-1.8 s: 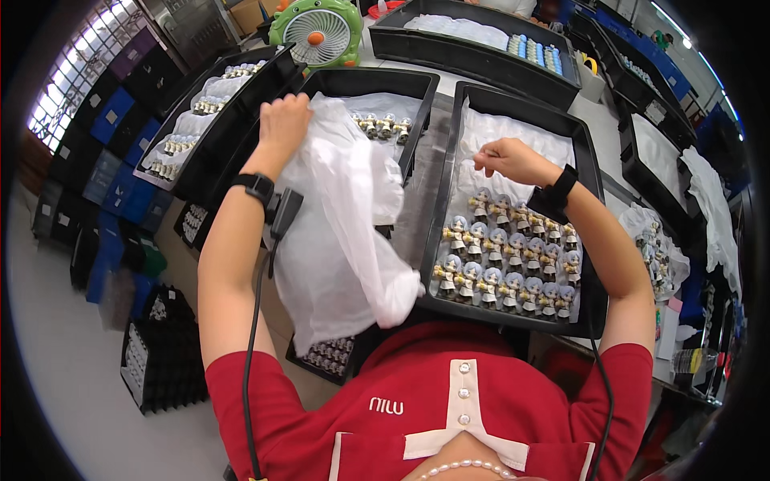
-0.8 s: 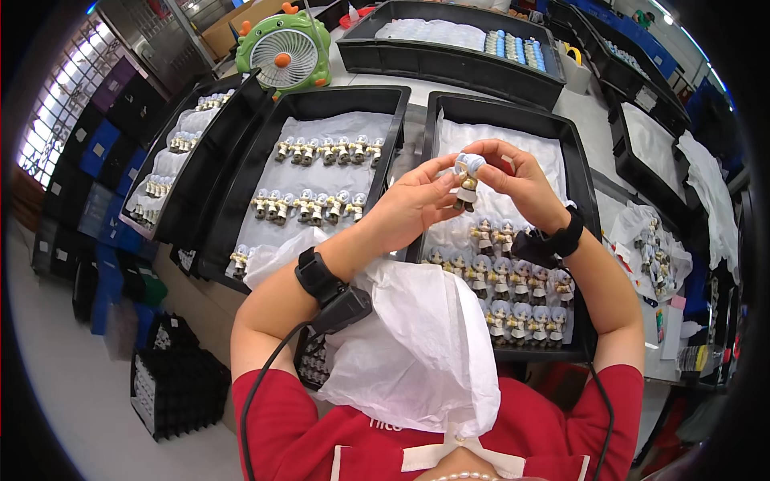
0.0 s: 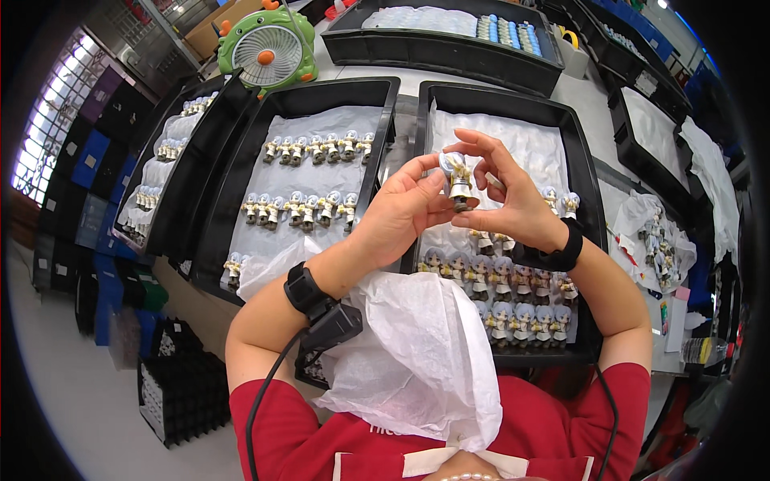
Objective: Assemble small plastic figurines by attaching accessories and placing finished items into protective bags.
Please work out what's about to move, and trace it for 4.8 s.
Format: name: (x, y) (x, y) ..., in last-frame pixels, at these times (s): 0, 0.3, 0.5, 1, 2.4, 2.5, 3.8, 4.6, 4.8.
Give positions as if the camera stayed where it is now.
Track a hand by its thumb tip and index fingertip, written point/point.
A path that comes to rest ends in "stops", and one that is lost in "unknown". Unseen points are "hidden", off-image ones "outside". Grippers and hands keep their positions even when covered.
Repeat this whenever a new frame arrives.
white-haired plastic figurine: (458, 182) (455, 186) (449, 191) (452, 189) (428, 203) (431, 206) (422, 203) stops
white-haired plastic figurine: (484, 240) hidden hidden hidden (474, 198) (474, 197) (458, 193) (491, 177) (494, 183)
white-haired plastic figurine: (505, 242) (505, 242) (505, 242) (505, 242) (505, 242) (505, 242) (505, 242) (505, 242) (501, 226)
left hand: (438, 171)/(453, 158) (455, 184)/(438, 146) (465, 200)/(438, 145) (438, 168)/(460, 160) (433, 166)/(443, 169) (439, 170)/(450, 174) (453, 182)/(450, 172) (444, 179)/(444, 177) (448, 183)/(447, 182)
right hand: (461, 226)/(459, 132) (458, 222)/(458, 134) (456, 226)/(452, 137) (461, 220)/(468, 128) (481, 205)/(471, 167) (482, 205)/(473, 166) (470, 193)/(467, 170) (488, 196)/(501, 166) (503, 236)/(507, 207)

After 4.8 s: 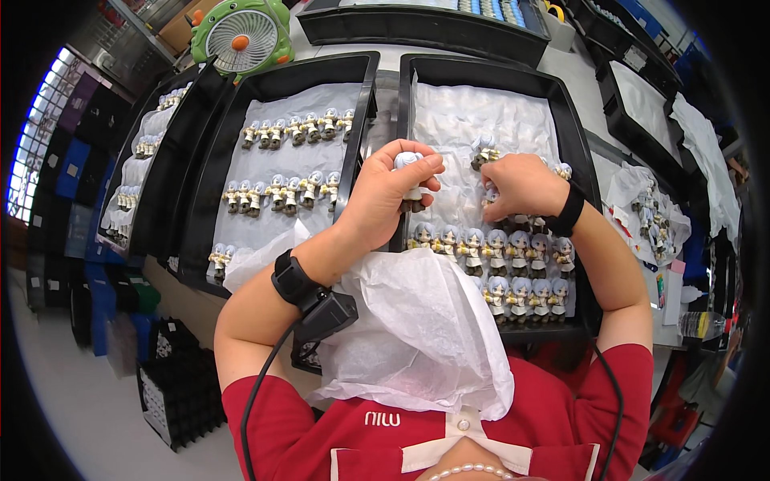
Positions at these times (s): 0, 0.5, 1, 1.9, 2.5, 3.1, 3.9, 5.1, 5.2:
white tissue paper sheet: (415, 325) (415, 325) (415, 325) (415, 325) (415, 325) (415, 325) (415, 325) (230, 362) (240, 291)
white-haired plastic figurine: (410, 180) (419, 190) (416, 184) (398, 173) (418, 193) (410, 185) (440, 177) (340, 155) (329, 153)
white-haired plastic figurine: (492, 200) (444, 168) (442, 155) (453, 151) (469, 159) (446, 151) (429, 197) (196, 224) (181, 227)
small red sanding strip: hidden hidden hidden hidden (481, 165) (464, 174) stops
left hand: (434, 156)/(432, 156) (443, 157)/(456, 155) (445, 166)/(446, 142) (423, 143)/(425, 138) (436, 149)/(457, 150) (419, 147)/(446, 145) (451, 168)/(425, 131) (211, 190)/(181, 158) (200, 205)/(159, 175)
right hand: (493, 210)/(496, 180) (464, 186)/(449, 139) (451, 205)/(435, 128) (455, 196)/(446, 125) (446, 206)/(450, 105) (464, 143)/(457, 103) (443, 209)/(426, 147) (274, 195)/(276, 189) (273, 138)/(278, 137)

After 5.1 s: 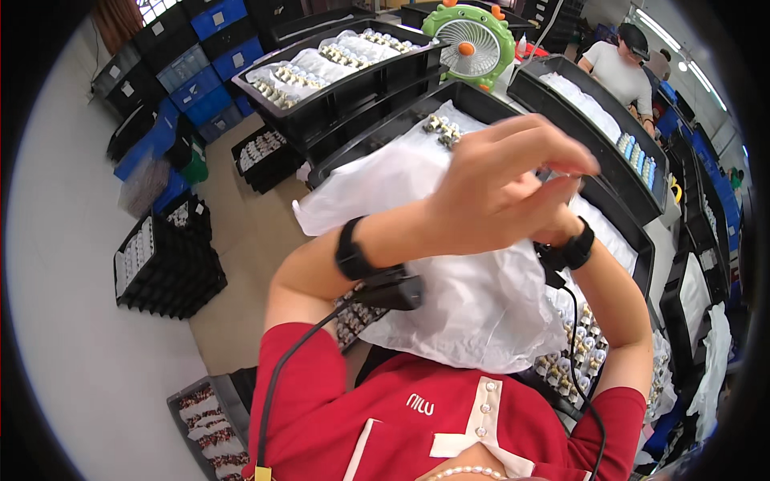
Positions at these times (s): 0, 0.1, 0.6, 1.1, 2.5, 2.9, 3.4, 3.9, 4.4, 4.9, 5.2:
white tissue paper sheet: (451, 277) (468, 234) (451, 229) (515, 242) (522, 216) (516, 206) (517, 204) (455, 170) (459, 177) (455, 193) (463, 194)
white-haired plastic figurine: (548, 203) (546, 197) (541, 222) hidden hidden hidden hidden hidden hidden hidden hidden
white-haired plastic figurine: (530, 180) (524, 172) (556, 209) hidden hidden hidden hidden hidden hidden hidden hidden
left hand: (558, 174)/(569, 147) (479, 155)/(487, 112) (417, 92)/(432, 81) (462, 52)/(488, 45) (381, 205)/(397, 186) (453, 94)/(477, 115) (478, 92)/(505, 117) (402, 90)/(399, 78) (421, 85)/(423, 95) (428, 102)/(426, 98) (450, 102)/(440, 98)
right hand: (492, 190)/(486, 186) (524, 159)/(515, 157) (562, 213)/(541, 184) (548, 128)/(527, 127) (526, 108)/(532, 99) (512, 102)/(516, 91) (517, 86)/(519, 76) (505, 98)/(508, 93) (509, 134)/(512, 128) (508, 162)/(513, 157) (514, 160)/(519, 155)

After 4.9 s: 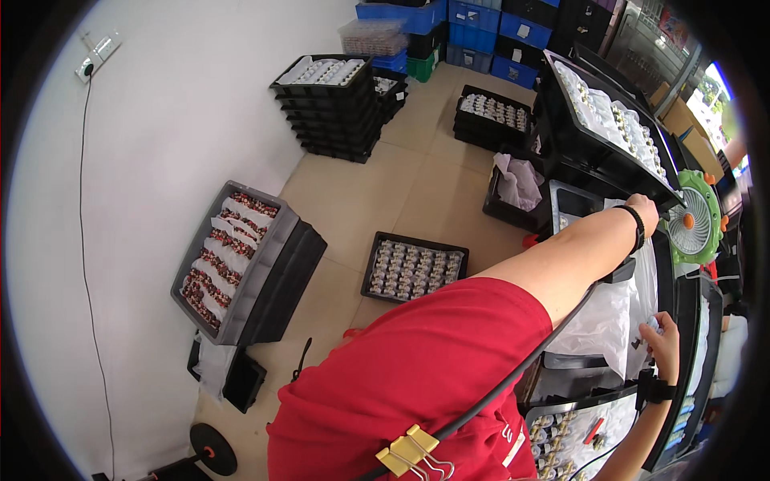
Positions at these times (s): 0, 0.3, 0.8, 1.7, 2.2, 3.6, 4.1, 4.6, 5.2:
white tissue paper sheet: (608, 307) (609, 310) (631, 315) (622, 297) (613, 297) (607, 290) stops
white-haired plastic figurine: hidden hidden (655, 360) (653, 334) (641, 297) (649, 251) stops
white-haired plastic figurine: hidden hidden hidden hidden hidden (652, 262) (651, 271) (650, 280) (648, 268)
left hand: (647, 234)/(648, 229) (656, 251)/(653, 240) (653, 272)/(655, 258) (642, 274)/(666, 258) (654, 268)/(665, 254) (630, 290)/(646, 257) (631, 292)/(644, 268) stops
right hand: (647, 330)/(651, 330) (650, 333)/(654, 334) (651, 358)/(658, 356) (649, 332)/(659, 330) (640, 294)/(640, 302) (648, 255)/(653, 263) (643, 264)/(645, 272) (647, 265)/(647, 269) (646, 274)/(655, 275)

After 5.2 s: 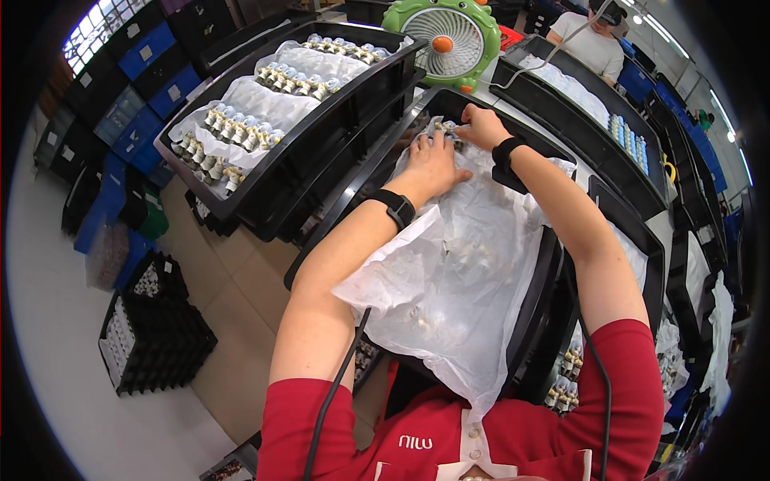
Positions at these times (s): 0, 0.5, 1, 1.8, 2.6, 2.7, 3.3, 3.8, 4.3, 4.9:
white tissue paper sheet: (457, 271) (457, 271) (457, 271) (448, 255) (563, 276) stops
white-haired plastic figurine: hidden hidden hidden hidden (619, 313) (621, 307) (610, 306) (601, 295) (602, 303) (618, 305)
left hand: (466, 173)/(446, 143) (470, 187)/(443, 142) (417, 261)/(426, 206) (371, 320)/(363, 288) (628, 297)/(618, 280) (632, 287)/(628, 284) (624, 290)/(620, 285) (615, 304)/(602, 271) (613, 288)/(611, 278) (634, 293)/(633, 288)
right hand: (456, 137)/(464, 123) (457, 149)/(463, 125) (485, 214)/(471, 182) (546, 272)/(529, 247) (617, 319)/(622, 287) (621, 318)/(633, 275) (603, 349)/(625, 277) (595, 323)/(615, 272) (597, 324)/(639, 274) (603, 334)/(638, 292)

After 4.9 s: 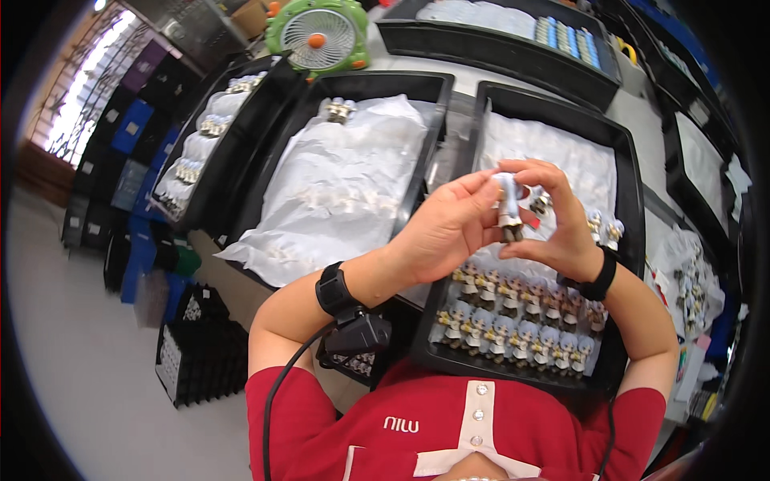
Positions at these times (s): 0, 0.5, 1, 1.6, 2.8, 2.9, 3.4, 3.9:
white-haired plastic figurine: (540, 201) (540, 201) (540, 201) (540, 201) (471, 215) (476, 218) (478, 223) (499, 214)
white-haired plastic figurine: (508, 207) (455, 137) (428, 107) (426, 113) hidden hidden hidden (421, 122)
left hand: (496, 181)/(523, 178) (344, 130)/(362, 118) (438, 89)/(432, 100) (427, 115)/(426, 108) (484, 202)/(491, 185) (493, 206)/(502, 192) (487, 194)/(508, 201) (495, 197)/(512, 186)
right hand: (502, 249)/(520, 179) (512, 218)/(512, 175) (517, 209)/(514, 185) (527, 186)/(525, 174) (593, 196)/(586, 168) (647, 209)/(644, 197) (620, 231)/(622, 222) (678, 146)/(658, 125)

